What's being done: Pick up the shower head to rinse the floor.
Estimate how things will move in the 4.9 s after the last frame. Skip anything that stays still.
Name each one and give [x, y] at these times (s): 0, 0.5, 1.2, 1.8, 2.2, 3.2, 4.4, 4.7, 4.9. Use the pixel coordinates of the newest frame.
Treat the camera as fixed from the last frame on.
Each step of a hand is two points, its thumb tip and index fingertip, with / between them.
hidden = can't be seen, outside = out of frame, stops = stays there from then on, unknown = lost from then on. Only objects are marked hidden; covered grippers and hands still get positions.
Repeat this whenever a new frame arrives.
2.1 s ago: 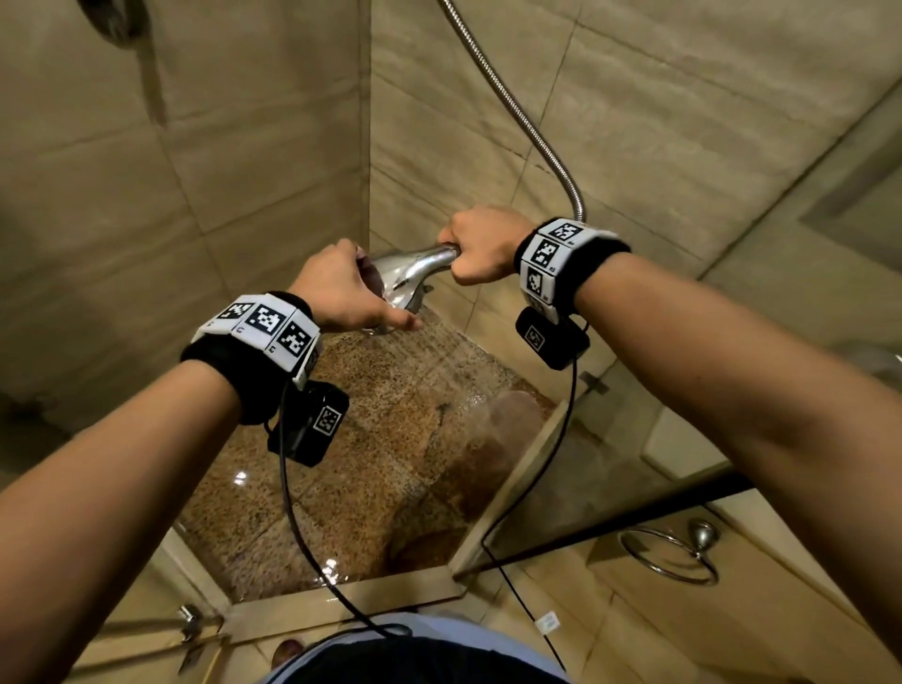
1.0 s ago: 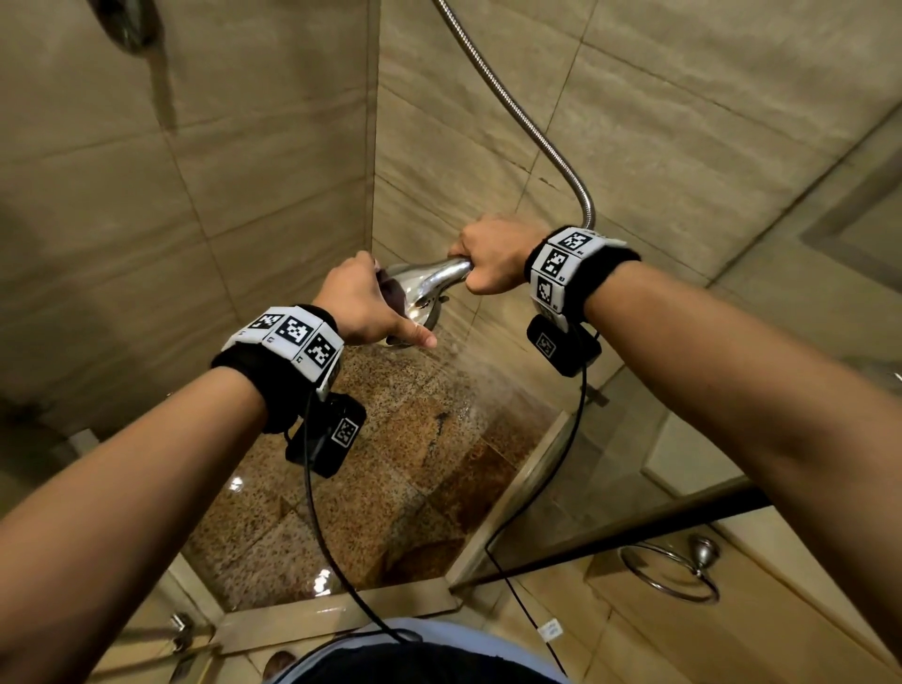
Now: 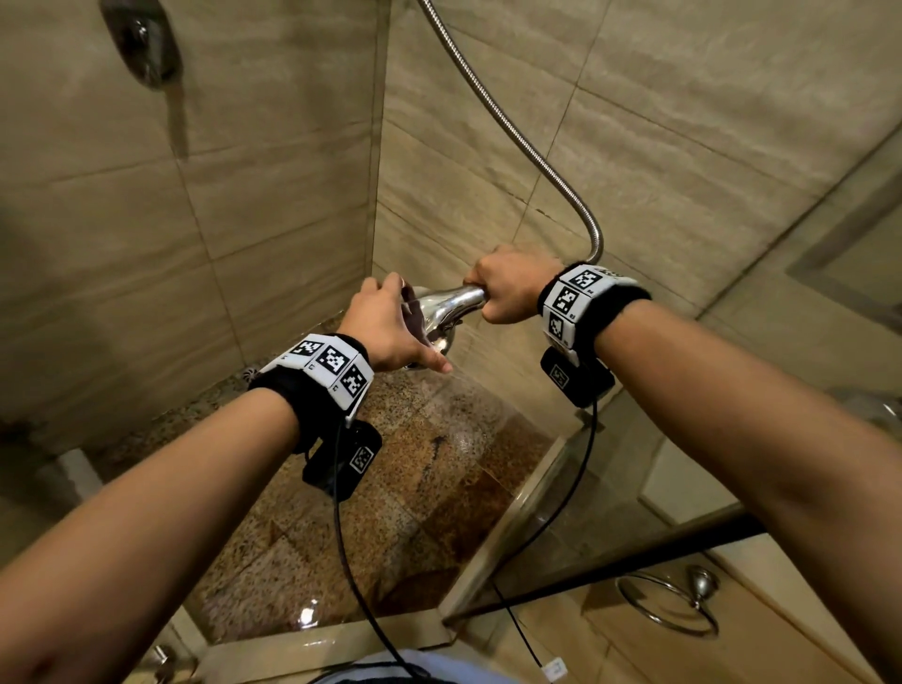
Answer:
chrome handheld shower head: [438, 310] [428, 306] [417, 303] [411, 306] [408, 304] [410, 276] [397, 273] [370, 251] [349, 231]
left hand: [455, 368]/[406, 294] [438, 365]/[395, 286] [426, 359]/[386, 282] [406, 366]/[379, 286] [407, 360]/[379, 287] [408, 336]/[387, 239] [402, 337]/[371, 227] [365, 317]/[341, 208] [343, 301]/[320, 187]
right hand: [487, 300]/[482, 302] [478, 300]/[467, 302] [471, 301]/[461, 301] [468, 306]/[457, 308] [470, 302]/[463, 307] [477, 290]/[475, 289] [468, 286]/[459, 281] [438, 267]/[428, 261] [421, 252]/[410, 244]

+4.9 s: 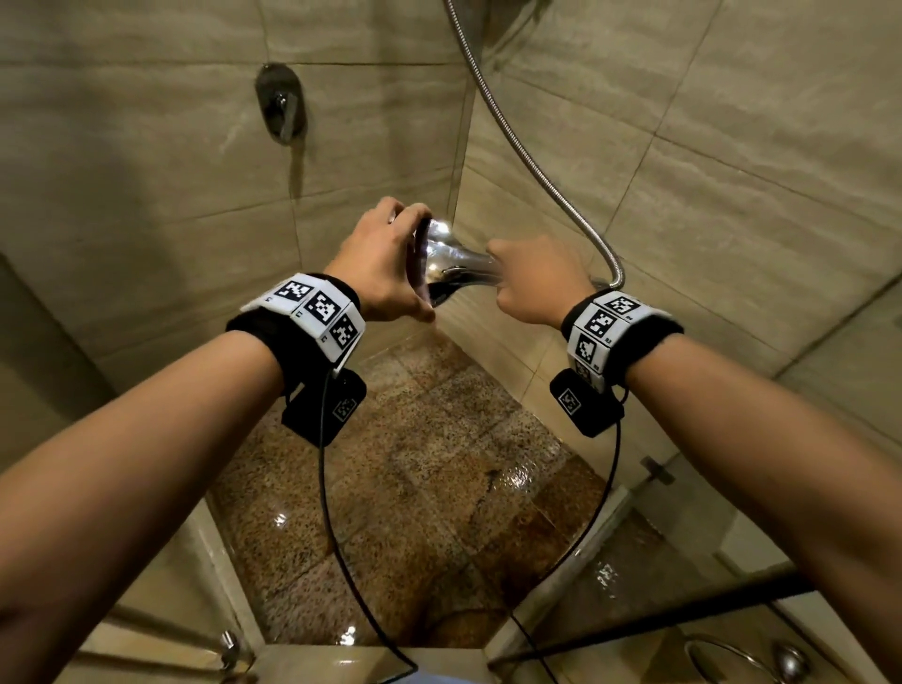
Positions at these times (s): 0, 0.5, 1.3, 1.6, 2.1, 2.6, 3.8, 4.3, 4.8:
chrome handheld shower head: [447, 262] [424, 259] [407, 276] [383, 288] [331, 304] [267, 309] [303, 349] [325, 363] [347, 354]
left hand: [438, 321]/[427, 226] [412, 317]/[404, 213] [394, 332]/[386, 233] [366, 344]/[361, 245] [314, 360]/[306, 266] [249, 370]/[238, 261] [296, 400]/[271, 345] [324, 417]/[294, 369] [347, 409]/[323, 338]
right hand: [507, 283]/[497, 276] [484, 284]/[476, 276] [468, 299]/[462, 293] [435, 315]/[431, 303] [384, 330]/[375, 314] [332, 335]/[314, 329] [368, 351]/[369, 355] [388, 366]/[386, 368] [410, 361]/[409, 362]

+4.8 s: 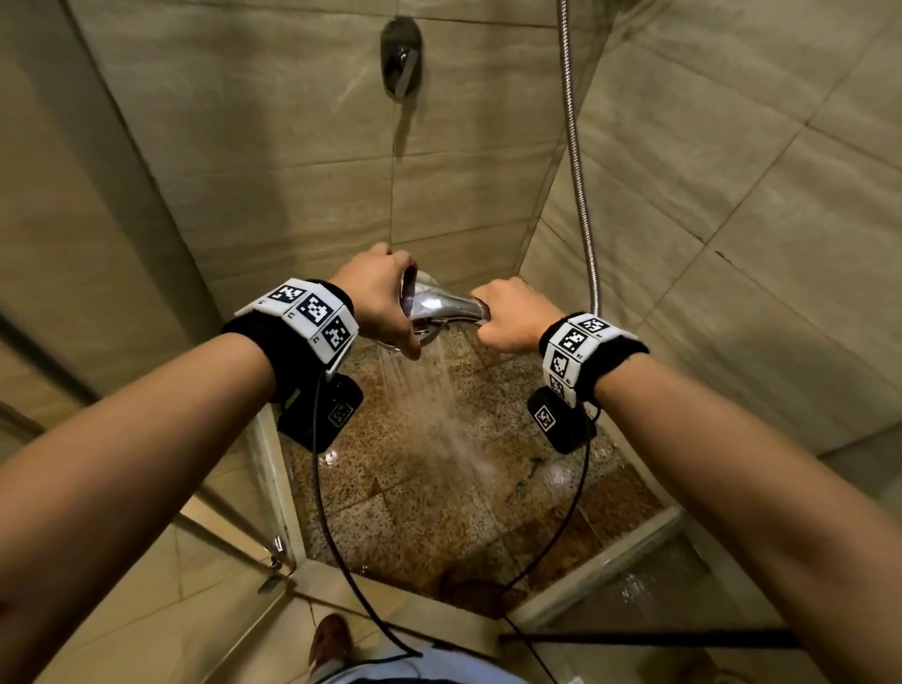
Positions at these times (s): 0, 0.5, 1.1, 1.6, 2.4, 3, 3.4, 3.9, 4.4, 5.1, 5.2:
chrome handheld shower head: [433, 306] [436, 283] [475, 327] [496, 316] [479, 299] [499, 314] [527, 321] [531, 304] [502, 287] [459, 278] [453, 278]
left hand: [425, 357]/[413, 287] [424, 338]/[417, 248] [473, 374]/[450, 328] [497, 371]/[470, 303] [480, 358]/[454, 266] [506, 360]/[474, 301] [538, 368]/[505, 315] [543, 359]/[500, 283] [501, 343]/[469, 259] [446, 336]/[427, 246] [441, 337]/[421, 244]
right hand: [490, 324]/[490, 325] [487, 312]/[475, 305] [536, 331]/[537, 332] [554, 328]/[555, 329] [525, 320]/[518, 314] [569, 323]/[562, 320] [595, 321]/[591, 318] [587, 303]/[594, 301] [555, 294]/[554, 291] [510, 295]/[510, 292] [504, 295]/[508, 291]

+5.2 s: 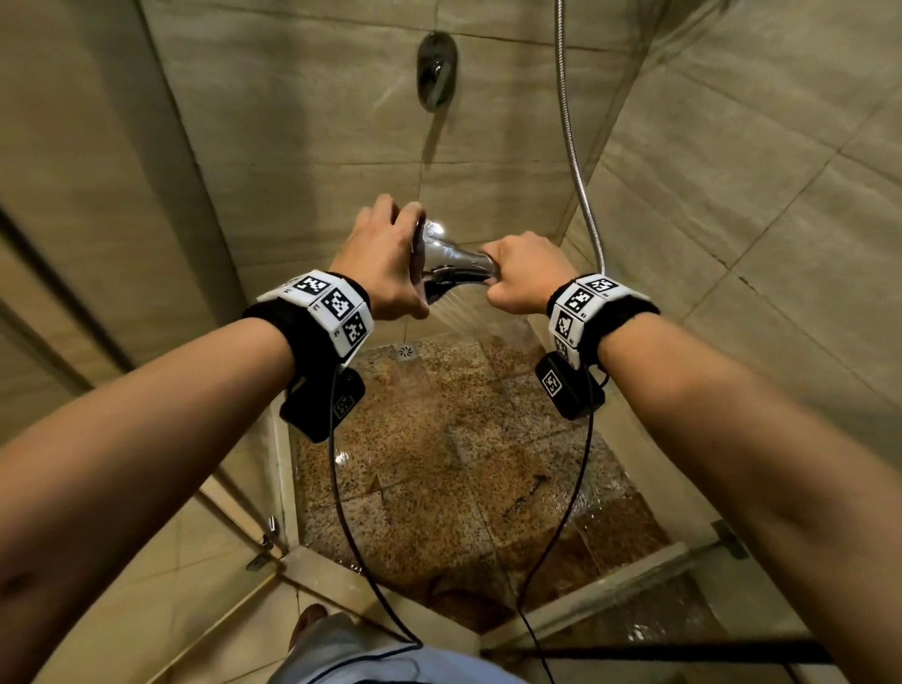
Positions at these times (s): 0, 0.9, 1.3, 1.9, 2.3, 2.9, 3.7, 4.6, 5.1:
chrome handheld shower head: [447, 262] [377, 265] [378, 287] [413, 279] [424, 285] [447, 290] [455, 282] [477, 283] [459, 268]
left hand: [428, 317]/[418, 228] [367, 319]/[348, 223] [375, 337]/[350, 261] [404, 331]/[388, 245] [420, 330]/[399, 257] [451, 343]/[422, 267] [466, 325]/[431, 273] [487, 333]/[451, 264] [460, 319]/[433, 240]
right hand: [496, 284]/[500, 280] [429, 293]/[427, 292] [435, 307]/[435, 307] [461, 302]/[463, 300] [481, 299]/[480, 302] [500, 305]/[502, 303] [523, 298]/[518, 293] [531, 291]/[536, 288] [510, 284]/[518, 282]

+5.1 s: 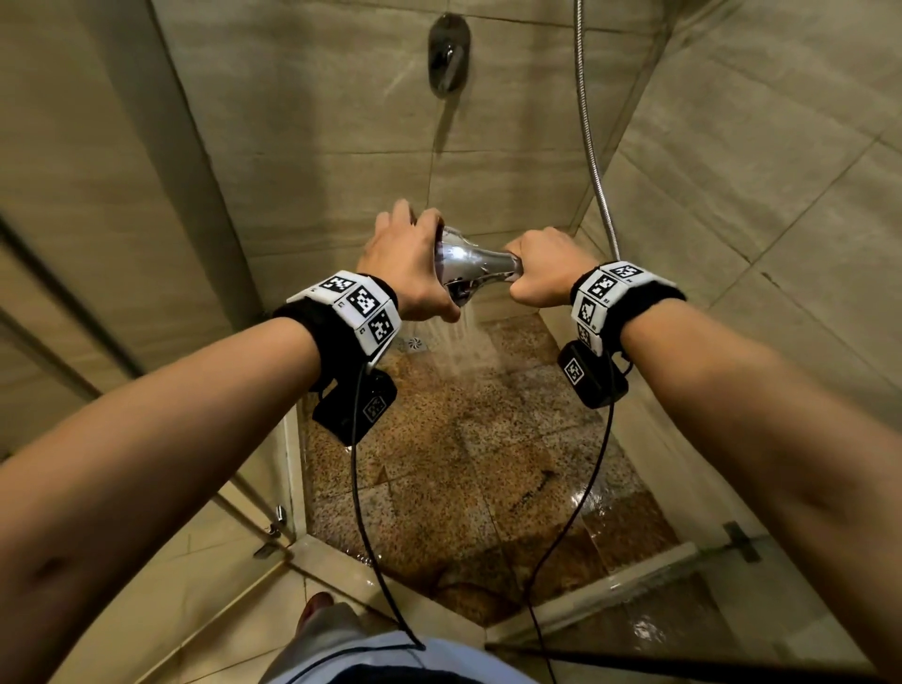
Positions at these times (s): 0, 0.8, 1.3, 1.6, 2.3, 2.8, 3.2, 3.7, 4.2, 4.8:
chrome handheld shower head: [464, 264] [449, 284] [433, 287] [443, 274] [444, 271] [388, 275] [364, 259] [396, 257] [445, 255] [485, 292]
left hand: [464, 317]/[437, 234] [456, 331]/[421, 279] [428, 336]/[408, 254] [433, 330]/[415, 243] [433, 322]/[419, 247] [379, 320]/[366, 245] [348, 309]/[340, 226] [375, 306]/[377, 217] [428, 303]/[423, 217] [487, 332]/[463, 279]
right hand: [518, 281]/[526, 279] [514, 314]/[512, 302] [485, 314]/[485, 313] [492, 301]/[493, 300] [500, 294]/[503, 296] [442, 319]/[440, 312] [410, 300]/[410, 301] [441, 296]/[441, 295] [491, 290]/[493, 292] [558, 319]/[551, 314]

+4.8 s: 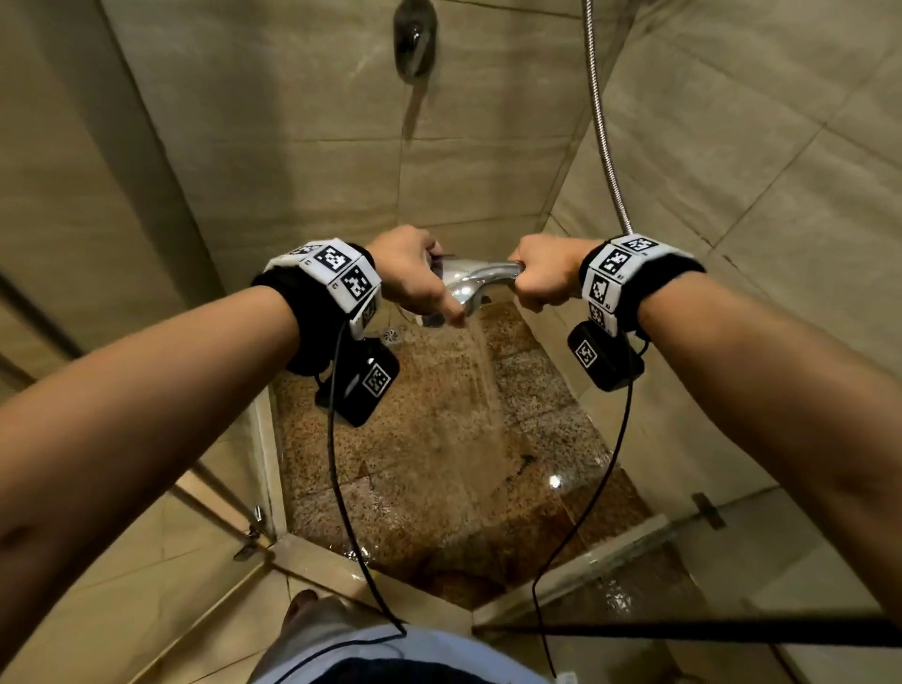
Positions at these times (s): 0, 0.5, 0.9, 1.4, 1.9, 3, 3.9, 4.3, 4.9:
chrome handheld shower head: [464, 279] [504, 295] [515, 292] [509, 284] [484, 263] [471, 238] [427, 232] [403, 231] [345, 230]
left hand: [468, 319]/[441, 267] [518, 341]/[481, 290] [532, 344]/[485, 278] [518, 341]/[475, 269] [494, 325]/[449, 245] [456, 296]/[436, 202] [409, 292]/[394, 196] [383, 286]/[368, 194] [330, 291]/[305, 177]
right hand: [537, 303]/[530, 299] [574, 302]/[573, 300] [575, 292]/[577, 293] [561, 282]/[571, 279] [538, 263]/[541, 260] [519, 255]/[515, 248] [478, 258]/[475, 253] [455, 256]/[454, 253] [402, 257]/[404, 256]

